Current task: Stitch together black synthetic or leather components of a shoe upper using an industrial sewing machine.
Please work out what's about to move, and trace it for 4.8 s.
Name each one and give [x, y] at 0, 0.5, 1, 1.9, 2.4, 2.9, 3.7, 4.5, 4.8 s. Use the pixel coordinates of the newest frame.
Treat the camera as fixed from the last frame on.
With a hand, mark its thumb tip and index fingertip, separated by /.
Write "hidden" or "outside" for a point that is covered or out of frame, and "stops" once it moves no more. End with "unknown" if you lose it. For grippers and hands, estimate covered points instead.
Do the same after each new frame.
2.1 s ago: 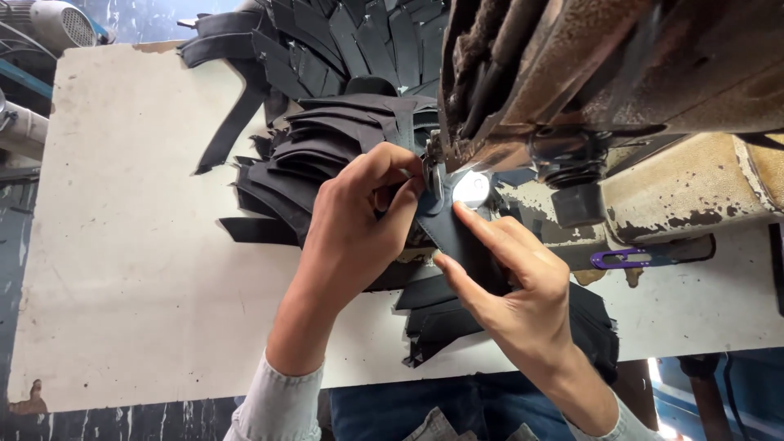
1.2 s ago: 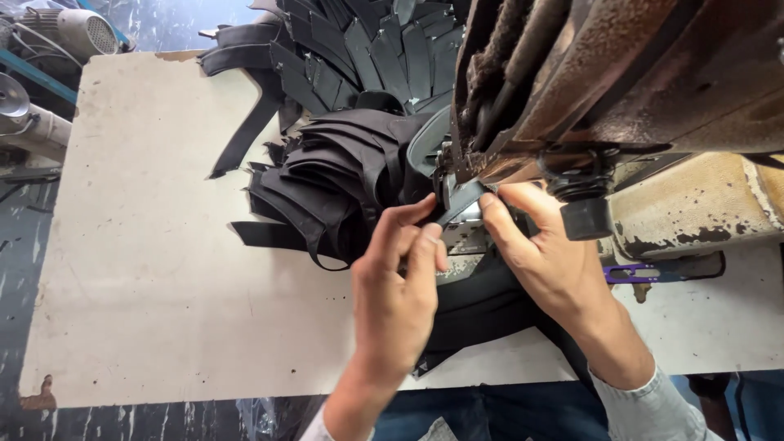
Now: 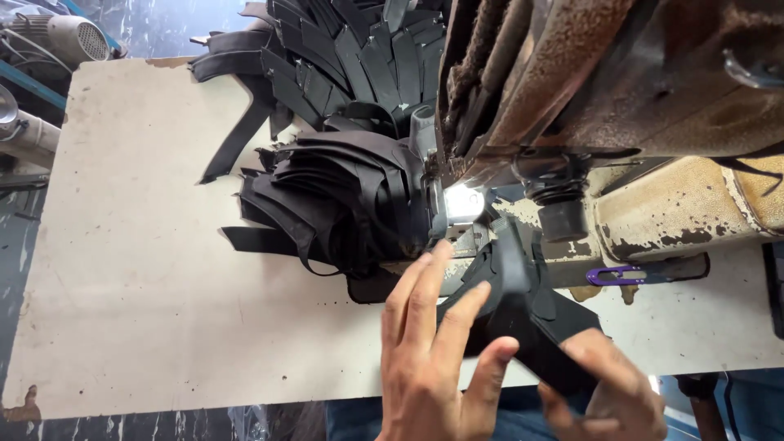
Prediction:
black Y-shaped shoe upper piece: [514, 300] [467, 337] [458, 316] [438, 236] [441, 219] [437, 194] [447, 214] [417, 192] [401, 179]
left hand: [511, 334]/[486, 289] [444, 274]/[427, 212] [432, 237]/[424, 176] [412, 224]/[416, 192] [408, 201]/[422, 170] [411, 211]/[418, 191] [406, 199]/[419, 179] [422, 230]/[416, 189] [429, 223]/[414, 189]
right hand: [544, 383]/[575, 345] [463, 373]/[472, 321] [447, 348]/[455, 288] [437, 280]/[448, 220] [435, 260]/[448, 206] [458, 223]/[454, 185] [444, 261]/[452, 206] [467, 201]/[469, 190] [460, 261]/[448, 208]

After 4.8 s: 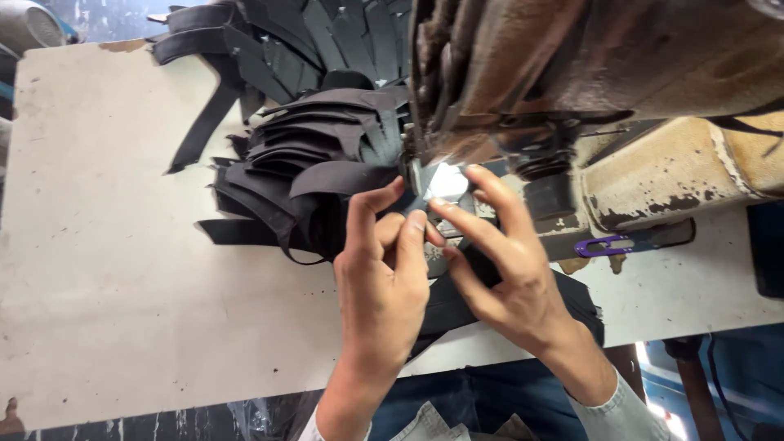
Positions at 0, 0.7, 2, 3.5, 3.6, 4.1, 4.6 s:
black Y-shaped shoe upper piece: [382, 179] [360, 120] [360, 120] [360, 120] [360, 120] [360, 120] hidden
black Y-shaped shoe upper piece: [468, 284] [468, 284] [442, 340] [440, 322] [439, 322] [449, 312] [428, 268]
left hand: [416, 221]/[399, 184] [470, 304]/[438, 240] [422, 259]/[417, 211] [417, 228]/[411, 178] [414, 225]/[406, 177] [417, 217]/[405, 179] [411, 261]/[404, 221]
right hand: [451, 258]/[437, 203] [487, 272]/[479, 208] [438, 367]/[453, 318] [430, 345]/[437, 291] [429, 345]/[438, 289] [432, 329]/[443, 275] [442, 319]/[447, 248]

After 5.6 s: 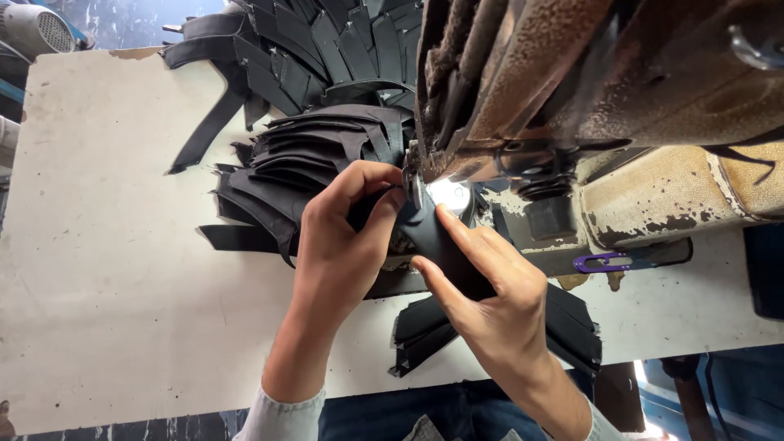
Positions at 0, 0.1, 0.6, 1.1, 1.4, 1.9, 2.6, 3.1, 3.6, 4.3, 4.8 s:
black Y-shaped shoe upper piece: [426, 230] [425, 228] [423, 204] [409, 227] [409, 224] [414, 201] [361, 179] [366, 139] [366, 139] [366, 139] hidden
black Y-shaped shoe upper piece: [506, 279] [506, 279] [506, 279] [506, 279] [506, 279] [506, 279] [506, 279] [497, 293] [424, 373] [377, 314] hidden
left hand: [397, 202]/[407, 185] [393, 201]/[407, 183] [394, 215]/[400, 196] [391, 220]/[381, 201] [379, 208]/[393, 186] [387, 215]/[398, 193] [412, 231]/[390, 193] [464, 318]/[438, 265] [444, 299]/[442, 251] [410, 253]/[397, 199] [399, 248]/[395, 206]
right hand: [420, 265]/[439, 209] [421, 260]/[438, 204] [443, 229]/[437, 187] [428, 269]/[421, 223] [427, 260]/[422, 211] [445, 227]/[447, 190] [492, 289]/[497, 237] [519, 315]/[523, 276] [463, 381]/[470, 334] [432, 348]/[438, 281] [431, 306]/[438, 236]

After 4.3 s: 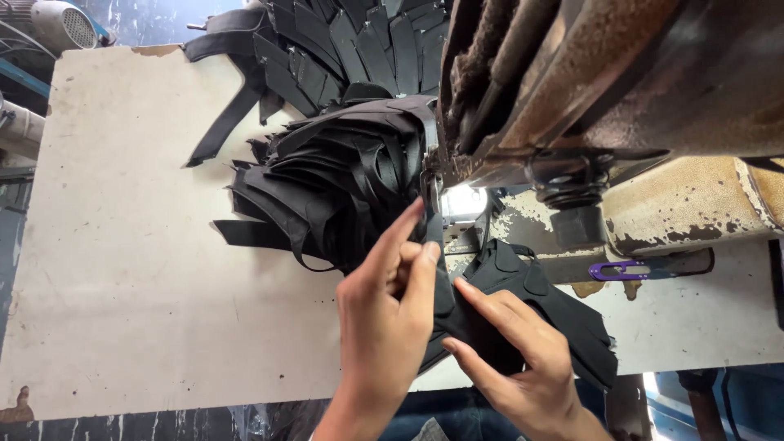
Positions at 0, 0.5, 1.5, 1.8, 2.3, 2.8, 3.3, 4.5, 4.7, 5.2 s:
black Y-shaped shoe upper piece: [459, 316] [441, 249] [456, 213] [437, 194] [438, 221] [460, 201] [420, 198] [388, 137] stops
black Y-shaped shoe upper piece: [521, 279] [521, 279] [521, 279] [521, 279] [521, 279] [521, 279] [521, 279] [521, 279] [515, 290] [529, 364]
left hand: [432, 255]/[422, 200] [421, 249]/[418, 207] [409, 205]/[423, 187] [417, 218]/[423, 198] [409, 193]/[415, 169] [416, 203]/[432, 189] [436, 248]/[425, 201] [486, 326]/[469, 264] [476, 321]/[467, 266] [499, 301]/[503, 266]
right hand: [449, 351]/[457, 284] [450, 309]/[461, 239] [451, 248]/[457, 196] [470, 247]/[480, 202] [463, 269]/[452, 214] [472, 242]/[467, 188] [475, 250]/[467, 208] [510, 319]/[540, 251] [536, 317]/[543, 286] [494, 374]/[510, 342]

